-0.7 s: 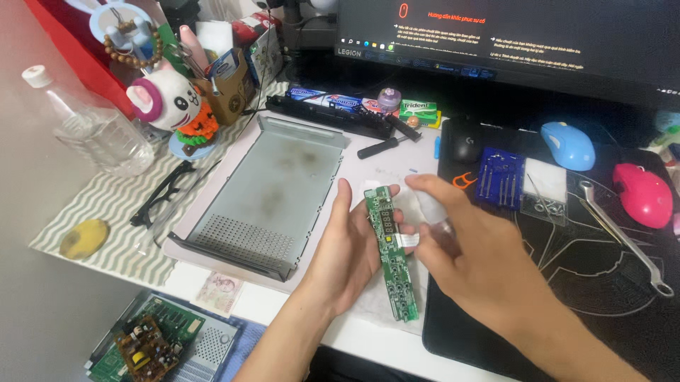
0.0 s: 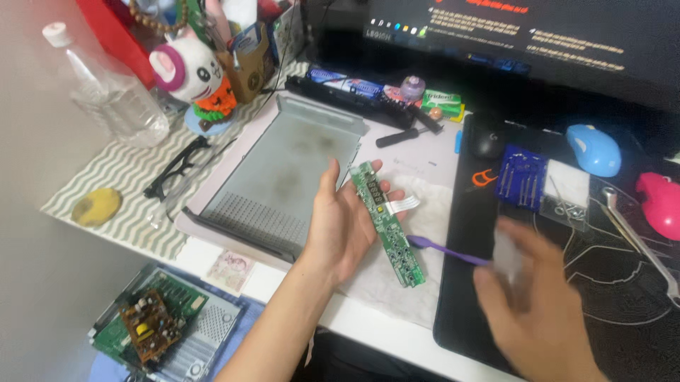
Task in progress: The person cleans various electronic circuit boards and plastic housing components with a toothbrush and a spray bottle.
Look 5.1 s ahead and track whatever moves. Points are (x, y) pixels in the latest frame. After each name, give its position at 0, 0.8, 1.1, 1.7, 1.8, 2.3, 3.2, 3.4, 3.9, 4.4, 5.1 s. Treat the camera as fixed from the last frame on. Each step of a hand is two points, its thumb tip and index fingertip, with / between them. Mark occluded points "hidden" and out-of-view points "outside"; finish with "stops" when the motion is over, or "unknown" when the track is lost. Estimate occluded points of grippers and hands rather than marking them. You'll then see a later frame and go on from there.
narrow green circuit board with digital display: (388, 225) (377, 224) (380, 220) (386, 222) (394, 227) (401, 240) (401, 237) (399, 236) (393, 228) (389, 222) (379, 216)
small clear spray bottle: (509, 258) (441, 131) (432, 137) stops
purple toothbrush: (459, 255) (459, 255) (461, 252) (462, 256) (446, 238) (449, 251) (453, 247) (453, 244) (438, 244) (432, 255) (432, 244)
left hand: (333, 161)/(380, 164) (361, 165)/(388, 158) (364, 165)/(392, 152) (374, 171)/(400, 160) (384, 175)/(411, 166) (399, 186)/(430, 182) (396, 182)/(427, 175) (396, 180)/(426, 173) (389, 174)/(415, 166) (384, 170)/(408, 164) (371, 165)/(395, 156)
right hand: (481, 280)/(504, 227) (419, 138)/(450, 109) (461, 265)/(464, 246) (472, 267)/(471, 256) (458, 248)/(458, 240) (461, 256)/(459, 253) (469, 251)/(470, 252) (466, 246)/(470, 247) (452, 253)/(452, 249) (444, 263)/(441, 256) (441, 250)/(441, 244)

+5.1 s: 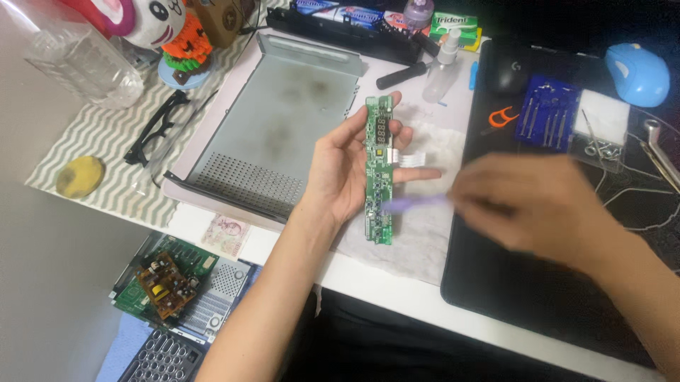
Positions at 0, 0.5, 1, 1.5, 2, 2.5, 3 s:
narrow green circuit board with digital display: (379, 170) (386, 175) (392, 186) (398, 215) (393, 215) (394, 216) (389, 206)
purple toothbrush: (441, 198) (436, 202) (441, 173) (458, 136) (466, 112) (436, 154) (469, 135)
left hand: (368, 110)/(396, 96) (379, 115)/(407, 102) (395, 124)/(425, 121) (426, 157)/(464, 169) (421, 154)/(459, 165) (427, 158)/(444, 176) (416, 144)/(437, 168)
right hand: (451, 205)/(451, 198) (444, 211)/(439, 205) (457, 183)/(447, 173) (475, 112)/(468, 130) (483, 99)/(476, 103) (460, 139)/(444, 155) (489, 118)/(481, 124)

